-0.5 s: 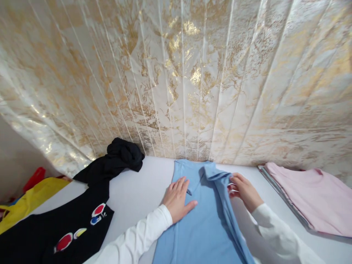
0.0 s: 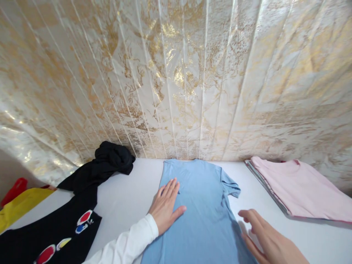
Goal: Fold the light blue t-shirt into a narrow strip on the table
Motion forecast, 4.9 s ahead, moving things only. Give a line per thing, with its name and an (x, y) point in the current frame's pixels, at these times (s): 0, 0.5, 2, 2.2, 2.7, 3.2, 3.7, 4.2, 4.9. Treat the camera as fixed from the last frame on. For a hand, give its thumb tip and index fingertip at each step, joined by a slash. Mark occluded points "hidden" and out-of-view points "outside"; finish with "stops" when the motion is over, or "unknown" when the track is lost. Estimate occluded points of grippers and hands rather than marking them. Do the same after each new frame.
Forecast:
light blue t-shirt: (198, 211) (201, 214) (197, 227) (197, 227) (197, 227) (197, 227) (195, 206) (182, 205) (186, 205)
left hand: (185, 207)/(180, 183) (196, 223)/(195, 195) outside outside outside unknown
right hand: (244, 226)/(239, 214) (241, 238)/(230, 212) outside unknown

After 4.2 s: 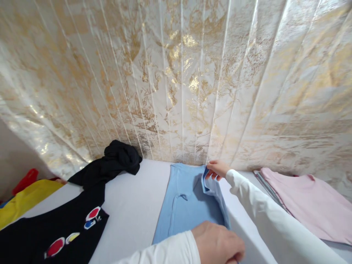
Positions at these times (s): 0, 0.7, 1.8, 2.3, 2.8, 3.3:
left hand: (237, 263)/(238, 261) (198, 179)/(197, 174) (190, 174)/(192, 173) (190, 171)/(192, 169) (192, 174)/(189, 171) (190, 175)/(190, 172)

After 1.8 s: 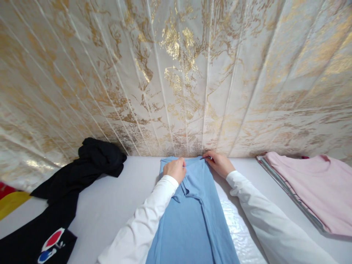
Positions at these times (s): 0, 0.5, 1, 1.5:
right hand: (207, 160)/(202, 159) (204, 161)/(201, 159) (190, 201)/(190, 196) (192, 194)/(193, 199)

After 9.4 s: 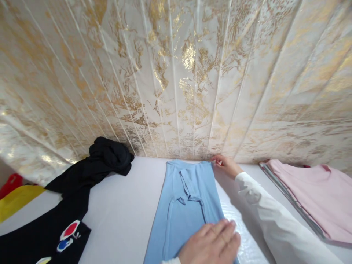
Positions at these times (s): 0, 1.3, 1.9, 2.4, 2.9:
light blue t-shirt: (189, 213) (194, 217) (191, 215) (196, 224) (196, 239)
left hand: outside/(240, 240) (196, 201)/(196, 182) (180, 177)/(175, 165) (200, 209)/(201, 186) (208, 239)/(220, 218)
right hand: (216, 165)/(210, 163) (209, 204)/(205, 186) (198, 215)/(199, 190) (208, 196)/(206, 179) (216, 216)/(211, 193)

